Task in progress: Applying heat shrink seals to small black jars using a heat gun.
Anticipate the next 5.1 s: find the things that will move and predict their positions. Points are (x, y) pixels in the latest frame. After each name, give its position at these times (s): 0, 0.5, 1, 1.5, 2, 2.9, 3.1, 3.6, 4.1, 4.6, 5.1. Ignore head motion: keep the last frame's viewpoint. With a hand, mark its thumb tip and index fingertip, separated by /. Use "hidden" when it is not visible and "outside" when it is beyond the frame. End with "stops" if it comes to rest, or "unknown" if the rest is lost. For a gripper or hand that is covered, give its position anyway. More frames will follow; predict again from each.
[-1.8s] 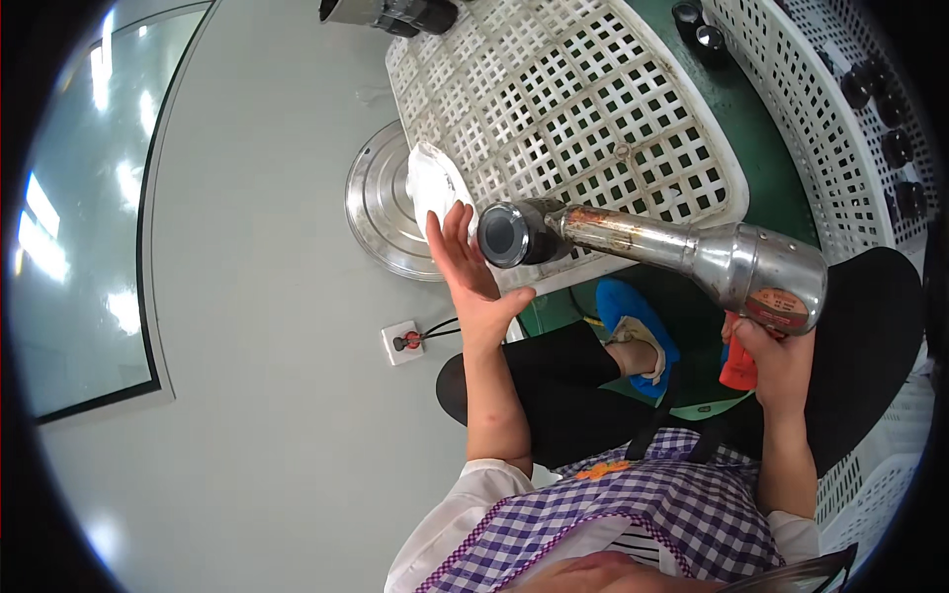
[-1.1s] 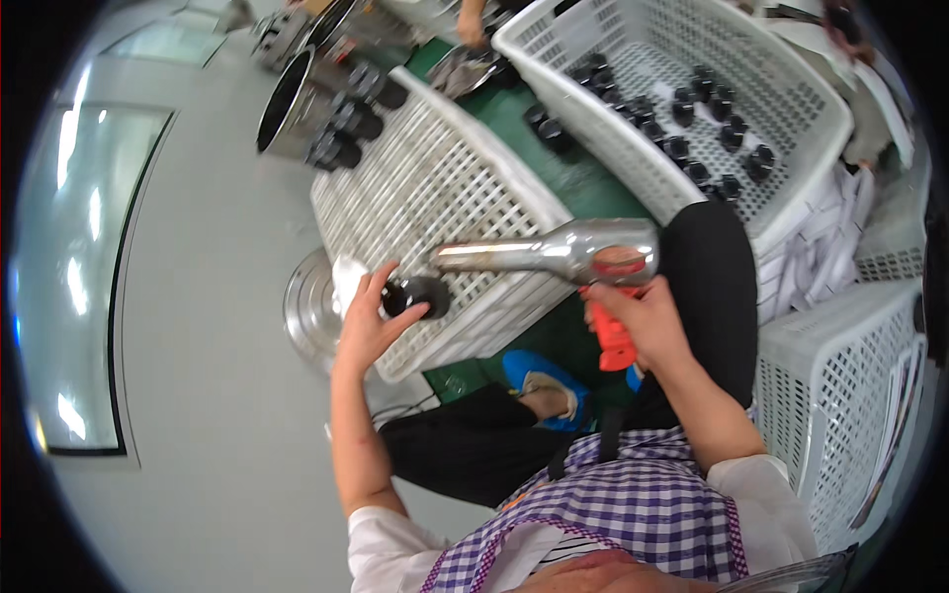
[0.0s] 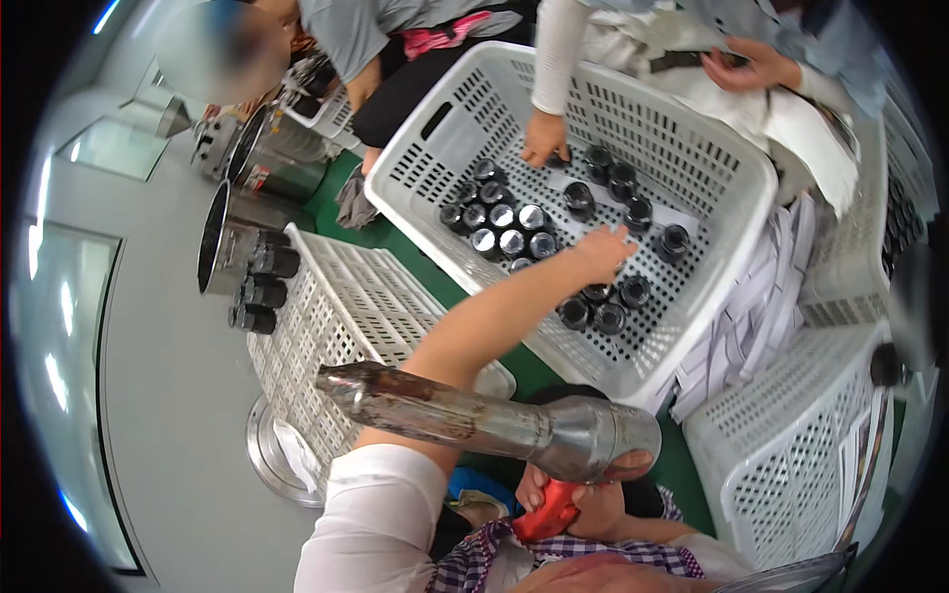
metal heat gun with orange handle: (541, 433) (539, 479) (592, 392) (538, 412) (482, 420) (329, 421) (333, 425) (285, 511) stops
small black jar: (273, 262) (273, 262) (273, 262) (295, 249) (303, 260) (337, 459) (329, 472) (330, 478) (330, 478) (341, 478) (325, 530)
clear plastic shrink band: hidden hidden hidden hidden hidden (340, 441) (332, 451) (317, 468) (301, 486) hidden hidden
left hand: (619, 277)/(636, 250) (638, 271)/(649, 261) (585, 310)/(594, 282) (300, 238)/(280, 262) (296, 253)/(285, 264) (355, 450)/(327, 429) (331, 452)/(320, 438) (296, 469)/(294, 448) (315, 492)/(301, 477) (364, 482)/(327, 457) (358, 541)/(323, 502)
right hand: (560, 493)/(533, 493) (589, 512)/(580, 502) (632, 465)/(596, 457) (585, 461)/(555, 452) (535, 493)/(525, 459) (371, 361)/(382, 353) (382, 362)/(395, 359) (341, 447)/(317, 426) (303, 497)/(288, 486) (352, 474)/(327, 454) (330, 537)/(308, 520)

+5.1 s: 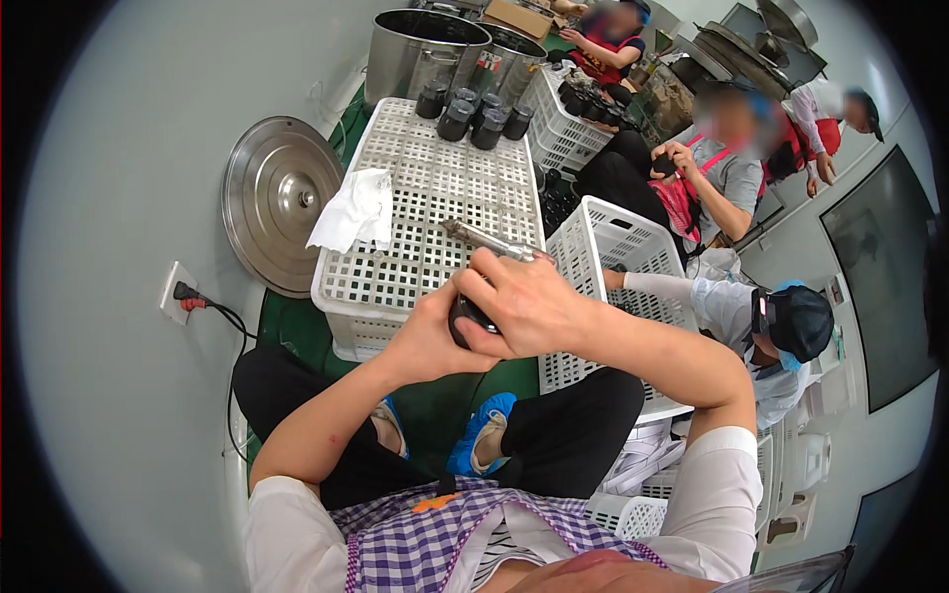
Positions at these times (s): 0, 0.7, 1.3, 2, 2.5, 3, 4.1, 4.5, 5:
metal heat gun with orange handle: (513, 252) (513, 252) (513, 252) (513, 252) (513, 252) (513, 252) (513, 252) (539, 257) (606, 267)
small black jar: (470, 317) (435, 271) (445, 284) (445, 284) (445, 284) (445, 281) stops
clear plastic shrink band: hidden hidden hidden (458, 266) (451, 267) (453, 271) (447, 271) (437, 269) (429, 269)
left hand: (493, 359)/(488, 294) (470, 305)/(438, 250) (410, 250)/(413, 248) (448, 286)/(449, 274) (437, 262)/(433, 238) (438, 267)/(432, 233) (467, 300)/(439, 237) (453, 312)/(432, 242) (456, 295)/(421, 229)
right hand: (464, 327)/(467, 289) (422, 267)/(437, 244) (437, 258)/(451, 213) (483, 286)/(480, 280) (470, 291)/(467, 279) (465, 291)/(455, 248) (547, 288)/(563, 275) (513, 283)/(532, 284) (570, 289)/(555, 285)

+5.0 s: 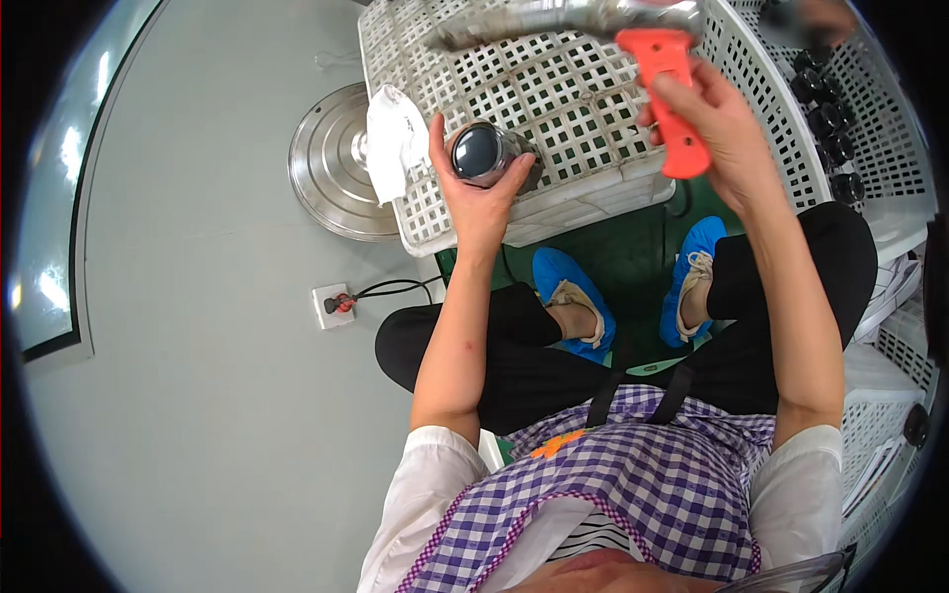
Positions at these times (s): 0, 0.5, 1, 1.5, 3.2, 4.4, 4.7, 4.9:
metal heat gun with orange handle: (623, 22) (750, 140) (724, 161) (701, 171) stops
left hand: (533, 159)/(441, 119) (531, 157)/(441, 123) (514, 184)/(440, 121) (519, 179)/(444, 124) (527, 186)/(435, 122) (522, 192)/(430, 123) (528, 189)/(437, 126) (520, 188)/(431, 124)
right hand: (660, 77)/(651, 74) (779, 193)/(752, 187) (749, 217)/(741, 203) (726, 221)/(720, 208) stops

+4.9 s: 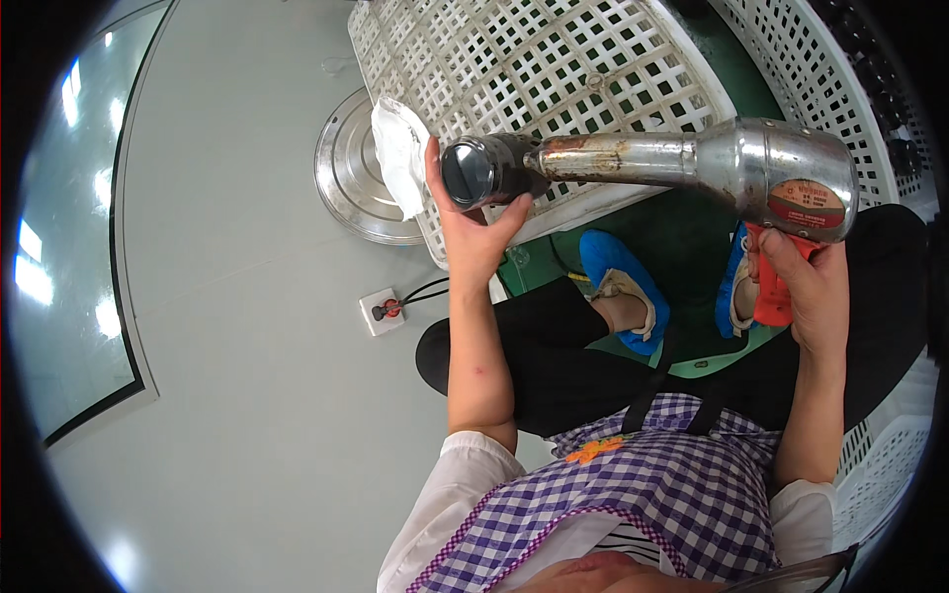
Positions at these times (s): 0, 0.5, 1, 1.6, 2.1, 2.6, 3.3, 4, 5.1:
metal heat gun with orange handle: (727, 165) (724, 164) (725, 169) (721, 167) (724, 164) (738, 189) (750, 201) (744, 268) (702, 256)
small black jar: (488, 170) (486, 171) (489, 173) (484, 173) (488, 172) (480, 170) (477, 182) (464, 182) (466, 185)
left hand: (532, 197)/(429, 141) (530, 201)/(424, 143) (533, 203)/(433, 145) (538, 207)/(464, 146) (528, 202)/(430, 145) (536, 182)/(493, 155) (520, 197)/(439, 159) (502, 197)/(422, 169) (502, 204)/(418, 173)
right hand: (757, 238)/(754, 201) (756, 235)/(753, 199) (753, 238)/(751, 201) (750, 236)/(747, 200) (750, 233)/(748, 198) (764, 270)/(771, 236) (779, 284)/(790, 239) (766, 378)/(827, 269) (778, 326)/(816, 257)

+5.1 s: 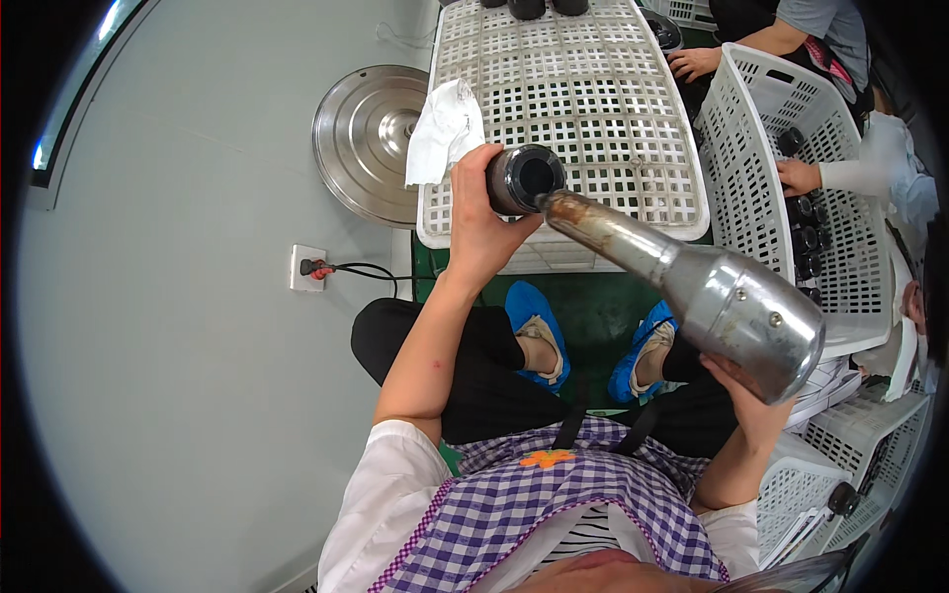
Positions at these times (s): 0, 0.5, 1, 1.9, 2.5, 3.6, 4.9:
metal heat gun with orange handle: (697, 288) (710, 267) (727, 266) (643, 138) (616, 124) stops
small black jar: (523, 179) (528, 182) (520, 177) (494, 181) (576, 229) (801, 307) hidden
small black jar: (569, 6) (569, 6) (569, 6) (569, 6) (569, 6) (569, 6) (579, 131)
left hand: (533, 211)/(501, 147) (539, 214)/(509, 150) (545, 208)/(500, 148) (519, 213)/(495, 157) (595, 272)/(574, 198) (590, 83)/(562, 34) (603, 167)/(569, 113)
right hand: (717, 355)/(756, 309) (708, 340)/(745, 286) (736, 327)/(743, 297) (662, 149)/(648, 161) (628, 248)/(649, 171) (799, 322)/(809, 285) (773, 219)/(768, 153)

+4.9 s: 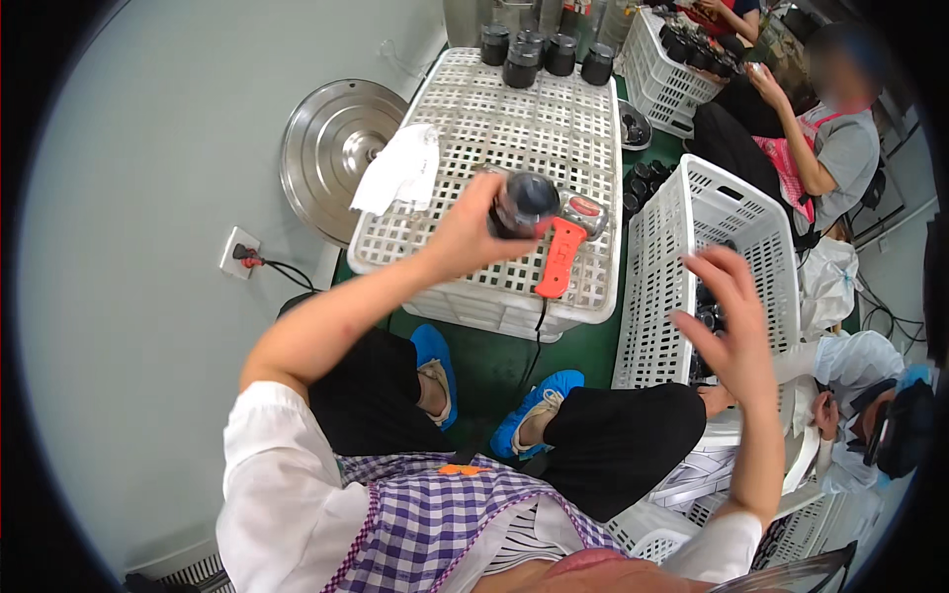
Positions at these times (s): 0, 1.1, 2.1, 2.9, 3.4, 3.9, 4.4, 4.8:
small black jar: (522, 206) (468, 236) (493, 245) stops
clear plastic shrink band: (529, 197) (473, 270) hidden hidden (446, 234) (473, 278) (534, 266) (487, 233)
left hand: (533, 243)/(520, 186) (471, 272)/(493, 238) (518, 273)/(502, 230) (462, 236)/(447, 189) (453, 243)/(472, 215) (452, 241)/(483, 246) (489, 282)/(482, 273) (463, 215)/(474, 202)
right hand: (673, 323)/(685, 267) (475, 294)/(470, 270) (485, 258)/(489, 231) (490, 221)/(518, 166) (506, 260)/(505, 228) (503, 283)/(507, 280) (554, 242)/(554, 246) (496, 265)/(504, 253)

